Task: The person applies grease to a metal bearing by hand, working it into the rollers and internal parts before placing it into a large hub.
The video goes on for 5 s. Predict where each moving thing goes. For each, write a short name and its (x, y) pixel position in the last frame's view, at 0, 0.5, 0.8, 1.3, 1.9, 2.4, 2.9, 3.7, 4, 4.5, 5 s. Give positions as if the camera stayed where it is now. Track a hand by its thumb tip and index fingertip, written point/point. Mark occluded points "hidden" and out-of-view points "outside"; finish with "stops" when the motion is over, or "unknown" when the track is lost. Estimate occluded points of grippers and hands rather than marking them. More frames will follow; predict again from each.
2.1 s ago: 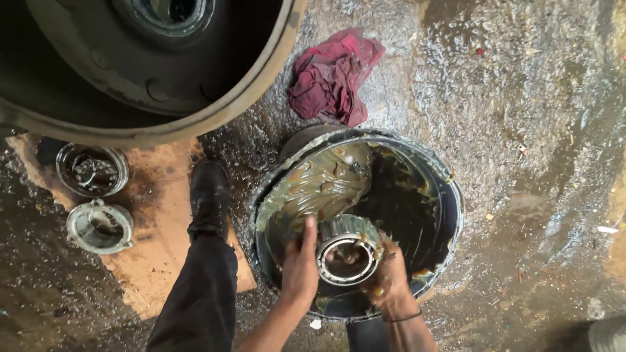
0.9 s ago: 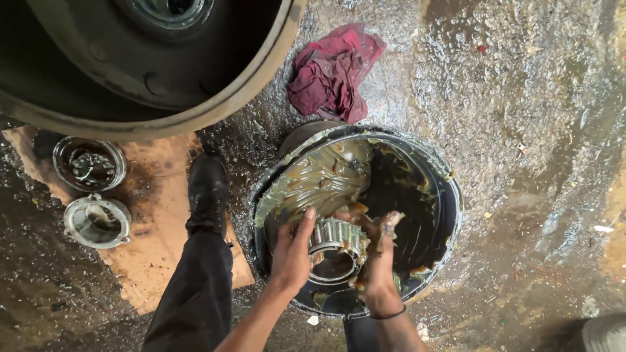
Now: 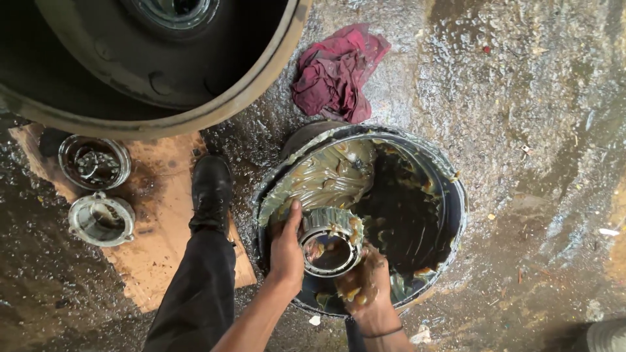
metal tapered roller bearing: (330, 243) (329, 249) (333, 250) (331, 248) (329, 254) (328, 251) (329, 243) (329, 248) (330, 245) (337, 254) (337, 254)
left hand: (294, 204)/(309, 217) (295, 203)/(300, 211) (293, 202)/(294, 202) (298, 209)/(306, 209) (304, 211)/(295, 211) (304, 210)/(306, 215) (283, 210)/(293, 210) (304, 207)/(307, 215) (311, 208)/(309, 214) (311, 211)/(321, 217) (317, 209)/(314, 216)
right hand: (362, 238)/(345, 232) (362, 221)/(343, 218) (370, 223)/(342, 222) (383, 204)/(336, 197) (370, 189)/(321, 156) (333, 258)/(319, 219) (341, 246)/(344, 243) (389, 197)/(351, 212) (408, 230)/(352, 227) (369, 225)/(351, 227) (364, 232)/(346, 228)

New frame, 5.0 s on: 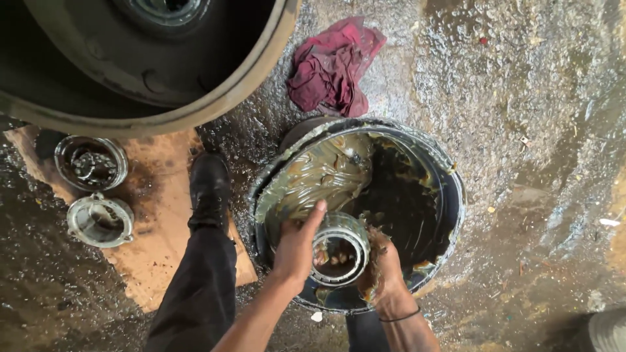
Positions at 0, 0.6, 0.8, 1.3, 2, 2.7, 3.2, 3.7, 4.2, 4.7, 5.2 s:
metal tapered roller bearing: (338, 250) (337, 251) (337, 251) (332, 250) (328, 249) (329, 240) (334, 242) (334, 244) (336, 251) (339, 249) (336, 244)
left hand: (318, 206)/(315, 214) (323, 212)/(317, 216) (320, 211)/(322, 207) (317, 211)/(317, 216) (304, 202)/(289, 215) (309, 205)/(295, 217) (305, 207)/(313, 210) (314, 210)/(305, 211) (317, 210)/(317, 206) (316, 210)/(325, 212) (311, 207)/(317, 205)
right hand: (365, 228)/(347, 225) (371, 228)/(346, 226) (386, 210)/(346, 209) (405, 195)/(352, 192) (333, 241)/(329, 214) (344, 242)/(343, 238) (382, 219)/(371, 230) (361, 211)/(341, 215) (372, 226)/(347, 221) (399, 199)/(347, 204) (378, 205)/(365, 208)

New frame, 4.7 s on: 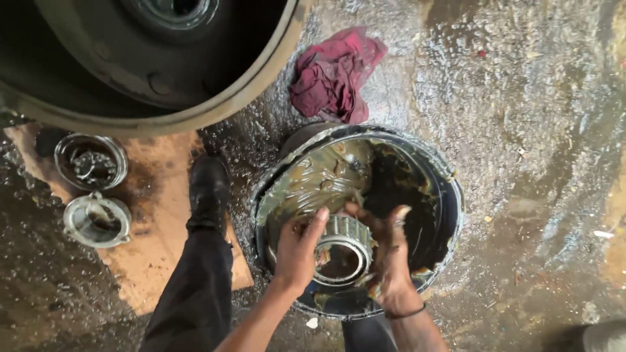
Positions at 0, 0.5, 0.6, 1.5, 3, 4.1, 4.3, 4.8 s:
metal tapered roller bearing: (341, 251) (339, 246) (340, 247) (334, 247) (345, 254) (335, 239) (344, 250) (353, 248)
left hand: (321, 211)/(329, 214) (316, 208)/(320, 207) (319, 208)/(324, 213) (321, 210)/(314, 216) (334, 217)/(339, 224) (299, 209)/(306, 212) (309, 217)/(321, 219) (319, 215)/(320, 219)
right hand: (403, 204)/(351, 207) (381, 209)/(369, 211) (380, 204)/(359, 210) (412, 219)/(368, 220) (365, 164)/(354, 168) (419, 246)/(386, 251) (378, 228)/(357, 225) (380, 224)/(364, 220)

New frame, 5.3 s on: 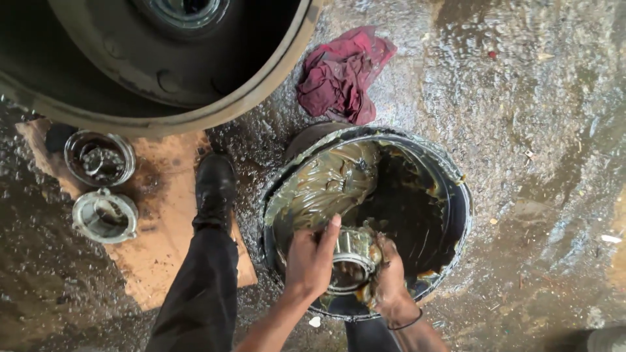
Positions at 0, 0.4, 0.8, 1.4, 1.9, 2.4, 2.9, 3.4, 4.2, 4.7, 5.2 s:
metal tapered roller bearing: (348, 260) (345, 260) (343, 262) (346, 265) (338, 266) (343, 256) (346, 257) (347, 260) (351, 256) (342, 249) (339, 248)
left hand: (338, 222)/(341, 230) (336, 222)/(337, 221) (327, 221)/(320, 221) (330, 224)/(332, 223) (318, 217)/(310, 231) (309, 209)/(298, 221) (314, 215)/(306, 222) (322, 214)/(316, 220) (309, 214)/(308, 214) (303, 214)/(304, 216) (304, 214)/(325, 222)
right hand: (380, 236)/(358, 231) (407, 216)/(341, 217) (419, 200)/(354, 193) (387, 211)/(346, 216) (356, 235)/(348, 227) (371, 230)/(349, 231) (383, 238)/(359, 238) (375, 194)/(352, 222) (389, 241)/(365, 231) (450, 230)/(390, 203) (419, 223)/(395, 209)

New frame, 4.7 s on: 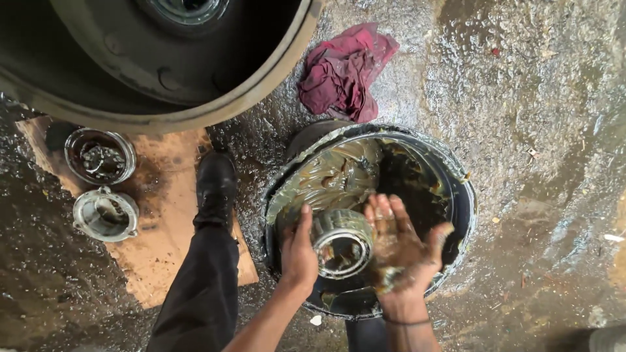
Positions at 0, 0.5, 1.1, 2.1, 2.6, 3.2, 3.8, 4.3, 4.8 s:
metal tapered roller bearing: (341, 244) (338, 244) (352, 242) (330, 247) (331, 239) (337, 247) (343, 251) (350, 255) (351, 259)
left hand: (302, 209)/(304, 211) (303, 209)/(324, 218) (312, 212)/(313, 218) (311, 209)/(308, 232) (291, 202)/(294, 205) (305, 208)/(305, 210) (307, 211)/(315, 219) (313, 211)/(315, 214) (316, 217)/(320, 224)
right hand: (452, 226)/(391, 199) (420, 219)/(395, 205) (385, 220)/(367, 212) (340, 253)/(342, 229) (383, 237)/(373, 233) (392, 196)/(346, 208) (407, 233)/(372, 240) (377, 231)/(359, 227) (387, 231)/(358, 231)

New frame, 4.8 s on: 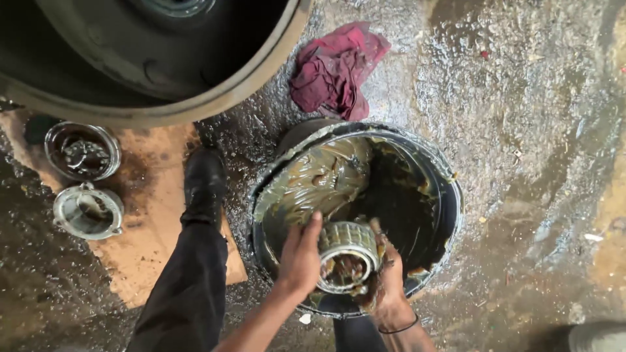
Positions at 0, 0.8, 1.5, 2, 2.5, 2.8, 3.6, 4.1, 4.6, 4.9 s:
left hand: (313, 215)/(317, 222) (304, 213)/(324, 217) (312, 214)/(329, 226) (305, 215)/(320, 215) (315, 221)/(337, 230) (309, 215)/(320, 216) (313, 217)/(320, 215) unknown
right hand: (383, 229)/(355, 229) (392, 221)/(381, 217) (390, 201)/(367, 225) (416, 230)/(349, 226) (379, 224)/(362, 233) (375, 232)/(356, 226) (413, 217)/(358, 212) unknown

